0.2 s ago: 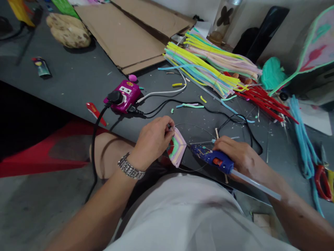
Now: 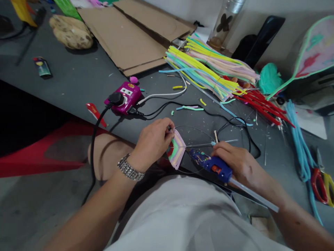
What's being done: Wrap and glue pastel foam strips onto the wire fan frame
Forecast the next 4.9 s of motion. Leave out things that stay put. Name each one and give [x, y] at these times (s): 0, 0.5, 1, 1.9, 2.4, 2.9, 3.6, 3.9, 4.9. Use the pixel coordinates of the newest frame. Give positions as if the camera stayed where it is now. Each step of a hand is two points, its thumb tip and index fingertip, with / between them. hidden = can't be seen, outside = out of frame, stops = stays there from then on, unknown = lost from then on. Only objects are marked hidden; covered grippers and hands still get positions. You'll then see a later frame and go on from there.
blue hot glue gun: [213, 165] [209, 167] [206, 169] [206, 169] [207, 170] [206, 170] [206, 170] [206, 171] [227, 177]
left hand: [171, 133]/[173, 131] [170, 134]/[173, 131] [171, 133]/[173, 131] [172, 133]/[173, 131] [172, 133]/[173, 131] [171, 133]/[173, 131] [171, 134]/[173, 131] [171, 133]/[173, 131] [177, 147]/[179, 147]
right hand: [215, 162]/[213, 162] [212, 163]/[211, 163] [212, 164]/[211, 164] [213, 164]/[212, 166] [213, 165]/[213, 167] [212, 165]/[212, 167] [211, 165]/[213, 168] [211, 166]/[212, 167] [228, 177]/[223, 166]

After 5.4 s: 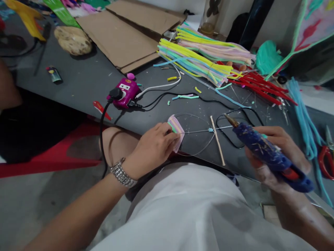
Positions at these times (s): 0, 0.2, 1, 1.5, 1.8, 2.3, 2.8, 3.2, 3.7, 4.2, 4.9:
blue hot glue gun: [266, 153] [260, 157] [212, 135] [204, 135] [204, 136] [204, 136] [206, 134] [205, 135] [292, 137] [282, 132] [282, 132]
wire fan frame with pastel strips: [179, 133] [178, 134] [177, 126] stops
thin wooden stick: [218, 141] [218, 141] [218, 141] [218, 141] [218, 141] [218, 141] [218, 141] [218, 141] [218, 141] [218, 141] [226, 90]
left hand: [175, 142]/[180, 138] [173, 149]/[181, 136] [177, 144]/[177, 126] [175, 143]/[176, 126] [175, 143]/[176, 126] [174, 142]/[177, 126] [173, 141]/[177, 126] [173, 141]/[177, 127] [174, 142]/[177, 128] [172, 141]/[178, 129] [167, 133]/[176, 128]
right hand: [251, 155]/[248, 145] [248, 159]/[246, 149] [210, 145]/[209, 146] [202, 144]/[206, 150] [202, 144]/[207, 149] [202, 145]/[213, 151] [203, 143]/[203, 146] [203, 146]/[209, 149] [278, 133]/[277, 137] [241, 152]/[248, 158] [210, 111]/[214, 115]

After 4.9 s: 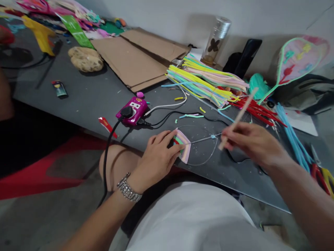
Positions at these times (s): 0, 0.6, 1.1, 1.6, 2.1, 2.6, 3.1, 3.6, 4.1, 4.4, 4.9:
thin wooden stick: [239, 119] [178, 104] [178, 104] [179, 103] [182, 106] [233, 140] [217, 203] [219, 190] [219, 189] [219, 190] [211, 202]
left hand: [176, 152]/[185, 147] [174, 152]/[183, 147] [173, 152]/[183, 147] [172, 152]/[183, 147] [171, 151]/[183, 146] [179, 155]/[185, 148] [184, 156]/[185, 148] [185, 155]/[185, 148] [185, 153]/[184, 148] stops
right hand: [223, 135]/[224, 137] [172, 115]/[179, 118] [173, 116]/[179, 119] [173, 117]/[180, 120] [176, 122]/[181, 127] [206, 148]/[206, 150] [196, 177]/[189, 177] [196, 170]/[189, 169] [196, 170]/[190, 169] [196, 171]/[190, 169] [191, 177]/[188, 176]

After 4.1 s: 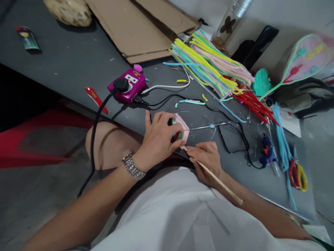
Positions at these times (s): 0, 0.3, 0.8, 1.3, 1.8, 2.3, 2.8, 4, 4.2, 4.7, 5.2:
thin wooden stick: [213, 175] [213, 176] [204, 186] [212, 176] [214, 180] [205, 184] [205, 185] [211, 175] [215, 161] [218, 143] [214, 144]
right hand: [193, 156]/[187, 154] [192, 157]/[187, 155] [187, 162]/[184, 161] [192, 156]/[187, 154] [191, 160]/[187, 158] [187, 160]/[183, 158] [187, 161]/[183, 159] [190, 157]/[183, 155] [192, 152]/[185, 153] [196, 145]/[190, 150] [193, 147]/[188, 152]

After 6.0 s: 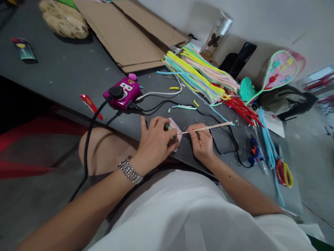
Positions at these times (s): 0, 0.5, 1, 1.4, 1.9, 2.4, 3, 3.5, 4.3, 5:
thin wooden stick: [207, 128] [204, 129] [205, 129] [206, 132] [208, 133] [206, 134] [204, 135] [209, 135] [207, 139] [209, 128]

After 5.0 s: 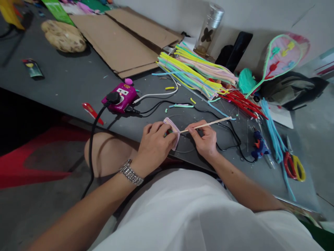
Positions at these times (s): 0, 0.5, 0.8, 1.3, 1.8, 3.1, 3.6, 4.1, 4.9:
wire fan frame with pastel strips: [176, 132] [176, 132] [176, 132] [176, 132] [176, 134] hidden hidden [175, 95] [220, 83]
thin wooden stick: [206, 125] [216, 128] [197, 139] [191, 139] [200, 141] [287, 146] hidden hidden hidden
right hand: [190, 128]/[189, 130] [200, 126]/[198, 124] [197, 135]/[188, 131] [191, 139]/[182, 135] [195, 137]/[187, 132] [284, 148]/[279, 140] [284, 127]/[285, 123] [290, 122]/[283, 119] [216, 149]/[208, 147]

